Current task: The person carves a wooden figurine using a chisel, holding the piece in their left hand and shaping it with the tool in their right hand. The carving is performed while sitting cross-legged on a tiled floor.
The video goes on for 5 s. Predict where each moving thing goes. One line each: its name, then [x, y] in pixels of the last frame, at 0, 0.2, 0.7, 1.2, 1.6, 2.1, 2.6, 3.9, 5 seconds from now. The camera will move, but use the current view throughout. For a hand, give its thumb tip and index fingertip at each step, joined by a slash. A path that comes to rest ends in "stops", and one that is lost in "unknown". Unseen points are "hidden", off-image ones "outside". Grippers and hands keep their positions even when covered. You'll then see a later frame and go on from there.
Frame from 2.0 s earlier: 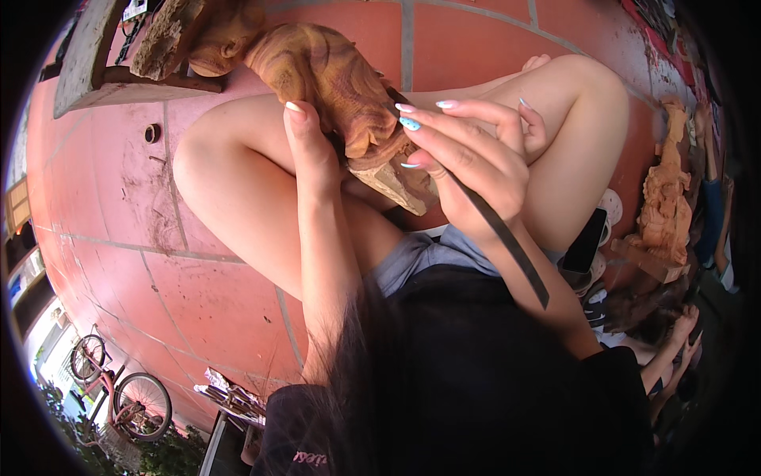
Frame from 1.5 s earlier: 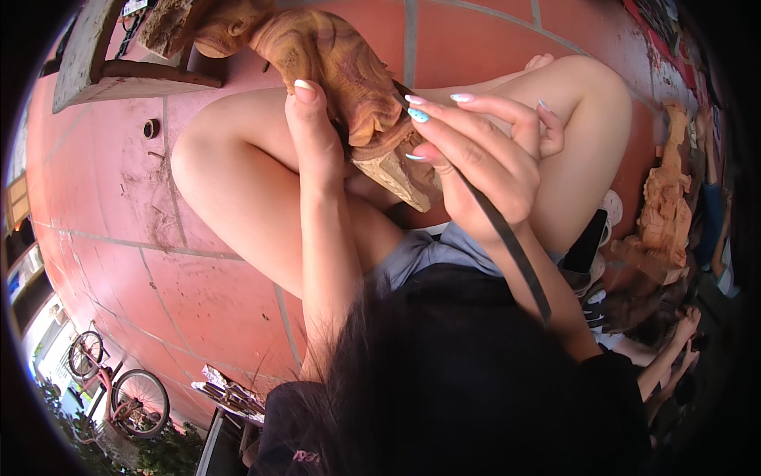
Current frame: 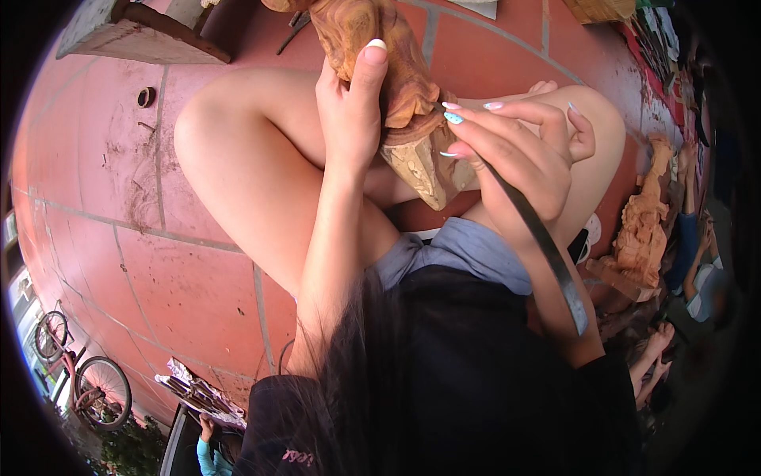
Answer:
long flat metal chisel: [528, 217] [519, 199] [512, 197] [515, 218] [512, 200] [479, 179] [530, 209] stops
left hand: [373, 41]/[371, 29] [367, 42]/[370, 34] [369, 41]/[368, 33] [363, 46]/[370, 36] [324, 47]/[362, 33] [332, 44]/[368, 41] [378, 62]/[365, 28] [421, 86]/[384, 27] [432, 88]/[388, 25]
right hand: [462, 143]/[461, 122] [453, 137]/[452, 112] [447, 137]/[452, 118] [450, 152]/[451, 130] [443, 122]/[444, 98] [423, 111]/[427, 95] [472, 145]/[477, 118] [462, 130]/[467, 115] [471, 126]/[471, 104]

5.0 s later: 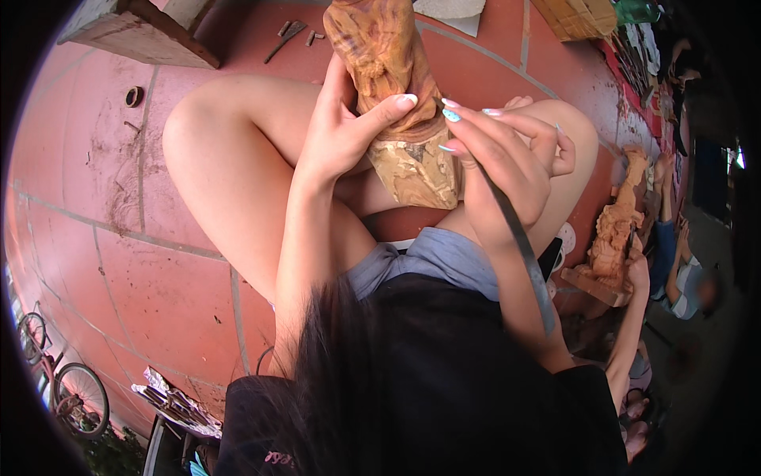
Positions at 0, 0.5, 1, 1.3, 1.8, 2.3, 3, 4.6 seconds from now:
long flat metal chisel: [507, 212] [505, 236] [506, 231] [524, 230] [528, 222] [528, 208] [545, 205] [540, 199]
right hand: [450, 136]/[451, 115] [453, 167]/[455, 141] [456, 160]/[457, 139] [456, 160]/[456, 140] [456, 148]/[457, 130] [456, 141]/[457, 120] [451, 140]/[453, 127] [451, 135]/[446, 123]

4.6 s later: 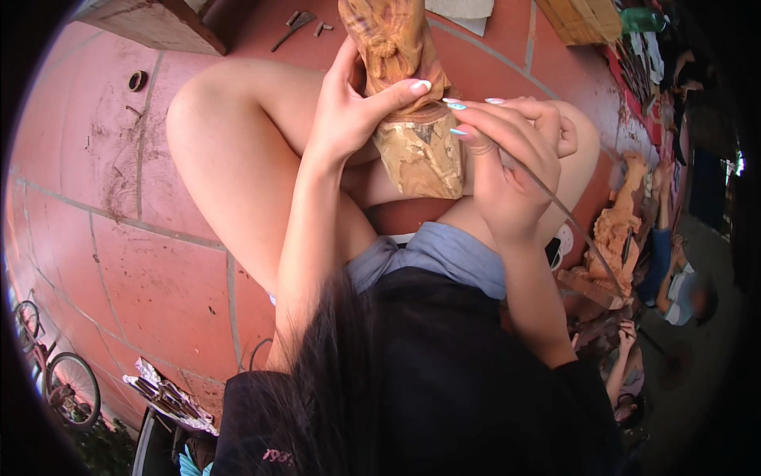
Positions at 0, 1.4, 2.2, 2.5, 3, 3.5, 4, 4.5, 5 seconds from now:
long flat metal chisel: [547, 193] [531, 103] [539, 83] [532, 81] [541, 150] [519, 192] [513, 200] [527, 203] [520, 214]
left hand: [430, 87]/[398, 30] [417, 135]/[397, 61] [418, 130]/[398, 55] [418, 132]/[394, 52] [424, 127]/[385, 45] [428, 131]/[380, 42] [428, 125]/[378, 38] stops
right hand: [461, 127]/[458, 115] [514, 87]/[460, 96] [484, 77]/[454, 91] [480, 77]/[449, 93] [468, 106]/[480, 104] [459, 119]/[470, 131] [451, 122]/[465, 137] [453, 127]/[464, 139] [448, 138]/[461, 152]

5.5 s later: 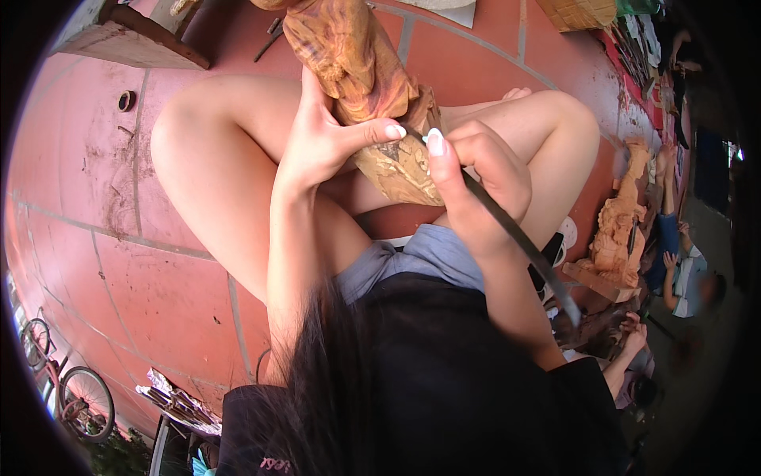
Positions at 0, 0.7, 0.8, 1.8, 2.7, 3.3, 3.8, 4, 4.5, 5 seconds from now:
carved wooden figurine: [363, 81] [343, 78] [348, 78] [355, 105] [359, 82] [361, 91] [363, 90] [364, 85] stops
long flat metal chisel: [504, 219] [532, 167] [530, 165] [534, 164] [494, 206] [514, 188] [515, 205] [507, 202] [507, 201] [511, 210]
left hand: [408, 125]/[350, 37] [384, 99]/[359, 58] [384, 101]/[359, 55] [278, 123]/[383, 47] [363, 94]/[371, 55] [365, 95]/[382, 56] [371, 95]/[385, 60] [373, 93]/[386, 57] [380, 87]/[388, 58] [384, 87]/[390, 57]
right hand: [428, 133]/[443, 149] [490, 125]/[484, 110] [489, 125]/[481, 110] [503, 124]/[490, 115] [438, 122]/[449, 148] [442, 128]/[451, 155] [439, 133]/[455, 159] [444, 115]/[455, 142] [440, 106]/[451, 136] [442, 122]/[454, 154]

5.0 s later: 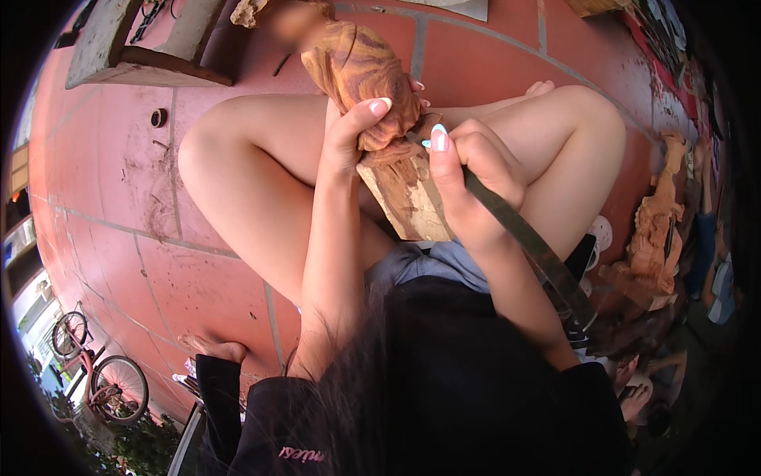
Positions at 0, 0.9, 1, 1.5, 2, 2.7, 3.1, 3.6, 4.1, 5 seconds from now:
carved wooden figurine: [369, 100] [367, 113] [366, 116] [402, 109] [413, 113] [412, 111] [415, 116] stops
long flat metal chisel: [511, 223] [541, 208] [543, 199] [539, 212] [519, 222] [516, 212] [527, 214] [533, 204] [532, 201] [544, 162]
left hand: [381, 103]/[393, 68] [322, 114]/[387, 68] [290, 116]/[382, 67] [324, 82]/[402, 57] [393, 86]/[419, 75] [394, 80]/[423, 74] [397, 82]/[425, 74] [402, 81]/[425, 72] [400, 82]/[423, 72] [391, 80]/[417, 73]
right hand: [436, 136]/[453, 167] [479, 131]/[476, 159] [485, 130]/[475, 151] [467, 129]/[479, 160] [448, 145]/[469, 167] [444, 133]/[466, 157] [449, 129]/[472, 156] [453, 125]/[476, 154] [453, 132]/[475, 160] [477, 90]/[470, 121]

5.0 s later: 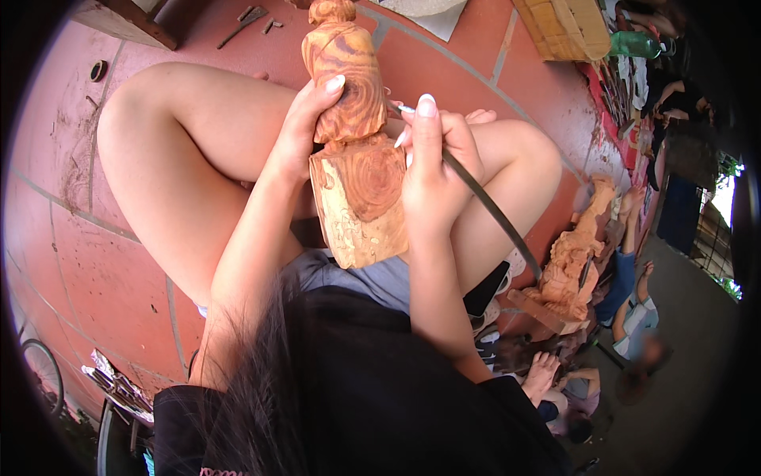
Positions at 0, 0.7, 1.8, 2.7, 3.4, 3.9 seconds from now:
long flat metal chisel: [476, 188] [478, 194] [470, 223] [476, 222] [463, 212] [473, 227]
left hand: [335, 75]/[363, 75] [337, 80]/[365, 79] [340, 79]/[374, 83] stops
right hand: [422, 104]/[407, 134] [411, 106]/[413, 139] [405, 134]/[415, 166] [410, 134]/[419, 167] [403, 122]/[412, 157] [411, 129]/[419, 158]

